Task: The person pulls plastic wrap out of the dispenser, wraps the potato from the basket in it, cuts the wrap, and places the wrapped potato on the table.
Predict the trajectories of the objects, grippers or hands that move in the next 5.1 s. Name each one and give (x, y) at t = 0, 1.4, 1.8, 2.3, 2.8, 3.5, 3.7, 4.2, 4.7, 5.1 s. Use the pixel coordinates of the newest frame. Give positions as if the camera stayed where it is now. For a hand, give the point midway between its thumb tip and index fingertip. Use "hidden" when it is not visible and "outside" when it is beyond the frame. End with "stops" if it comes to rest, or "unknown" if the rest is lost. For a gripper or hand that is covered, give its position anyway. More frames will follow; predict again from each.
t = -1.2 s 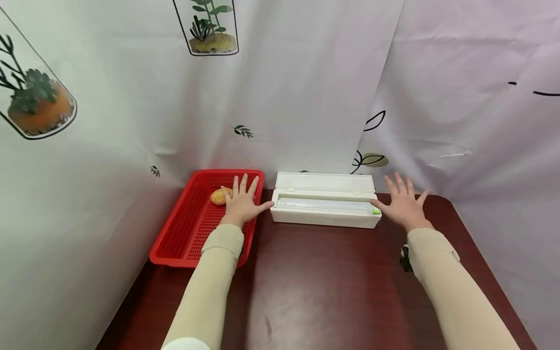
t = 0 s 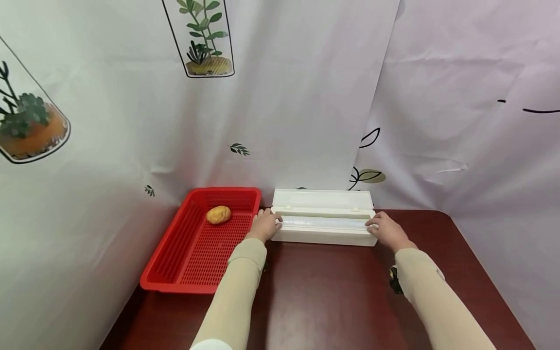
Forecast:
clear plastic wrap sheet: (324, 225) (321, 224) (320, 223) (322, 218) (322, 214) (322, 211) (323, 210) (322, 207) (322, 203) (322, 201)
left hand: (278, 226) (268, 218) (269, 212) (268, 206) (267, 199) (265, 192) (264, 191) (263, 187) (261, 181) (260, 175)
right hand: (367, 230) (370, 216) (371, 210) (372, 204) (372, 197) (376, 189) (376, 188) (378, 183) (381, 177) (384, 171)

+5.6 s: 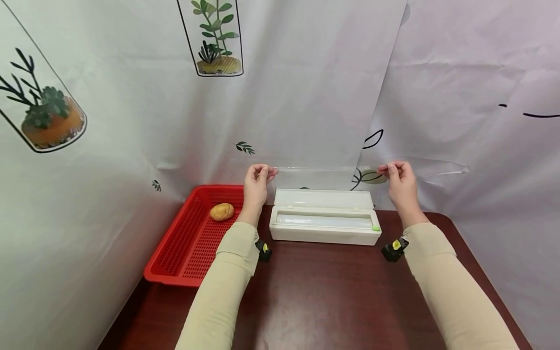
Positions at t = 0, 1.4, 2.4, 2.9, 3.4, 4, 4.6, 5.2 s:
clear plastic wrap sheet: (326, 195) (329, 183) (332, 209) (330, 268) (328, 285) stops
left hand: (263, 167) (258, 146) (247, 196) (259, 287) (270, 336) (269, 316) (271, 326) (273, 332)
right hand: (389, 165) (405, 140) (427, 190) (399, 289) (390, 341) (385, 330) stops

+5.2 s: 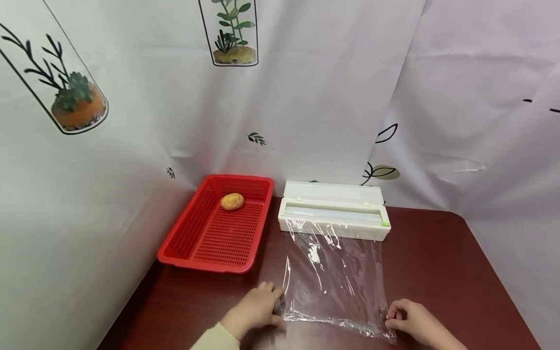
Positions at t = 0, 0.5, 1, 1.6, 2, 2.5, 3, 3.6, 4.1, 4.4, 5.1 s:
yellow potato: (232, 201) (232, 201) (238, 201) (238, 205) (237, 197) (251, 196) (268, 203) (290, 222) (311, 235) (325, 243) (338, 261)
left hand: (279, 319) (230, 194) (235, 200) (234, 205) (231, 198) (244, 197) (263, 206) (288, 225) (308, 238) (323, 246) (334, 264)
right hand: (389, 327) (406, 279) (421, 270) (424, 266) (429, 266) (430, 267) (425, 268) (419, 268) (420, 270) (423, 271) (424, 274)

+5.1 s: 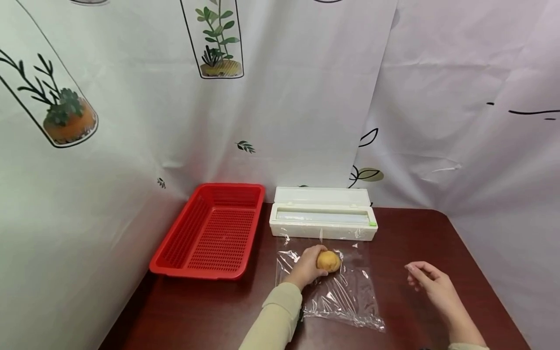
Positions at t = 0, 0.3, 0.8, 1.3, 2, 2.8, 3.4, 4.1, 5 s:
left hand: (325, 265) (324, 266) (326, 263) (348, 230) (373, 225) (356, 225) (314, 225) (271, 216) (282, 297)
right hand: (409, 270) (408, 271) (397, 264) (374, 229) (369, 227) (367, 227) (368, 227) (369, 227) (371, 293)

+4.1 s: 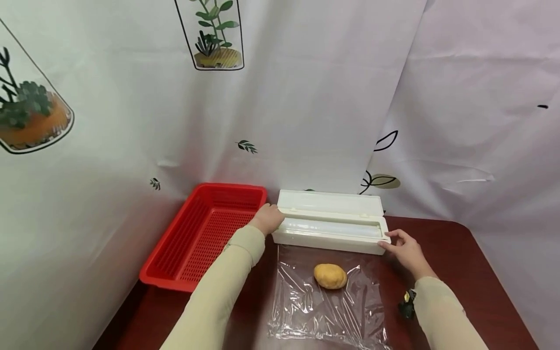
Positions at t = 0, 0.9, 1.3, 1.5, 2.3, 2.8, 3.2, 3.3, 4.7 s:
clear plastic wrap sheet: (329, 297) (329, 297) (328, 298) (328, 297) (331, 275) stops
left hand: (273, 223) (281, 317) (266, 338) (267, 333) (281, 261) (284, 271) (276, 249) (274, 242) (279, 251)
right hand: (382, 241) (383, 320) outside outside (377, 271) (367, 282) unknown

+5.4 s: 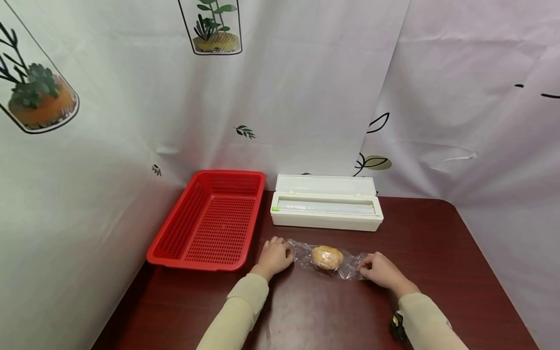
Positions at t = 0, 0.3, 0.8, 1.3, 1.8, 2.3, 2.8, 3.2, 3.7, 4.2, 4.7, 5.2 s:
yellow potato: (327, 258) (327, 258) (328, 259) (326, 260) (323, 268) (324, 271) (323, 272) (322, 270) (323, 269) (323, 259) stops
left hand: (286, 258) (286, 260) (287, 256) (285, 236) (306, 265) (317, 268) (318, 264) (318, 265) (315, 260) (314, 253) (317, 254) (316, 257)
right hand: (358, 275) (358, 273) (364, 272) (367, 279) (343, 312) (332, 288) (327, 263) (334, 252) (336, 234) (327, 237) (325, 264) (328, 262)

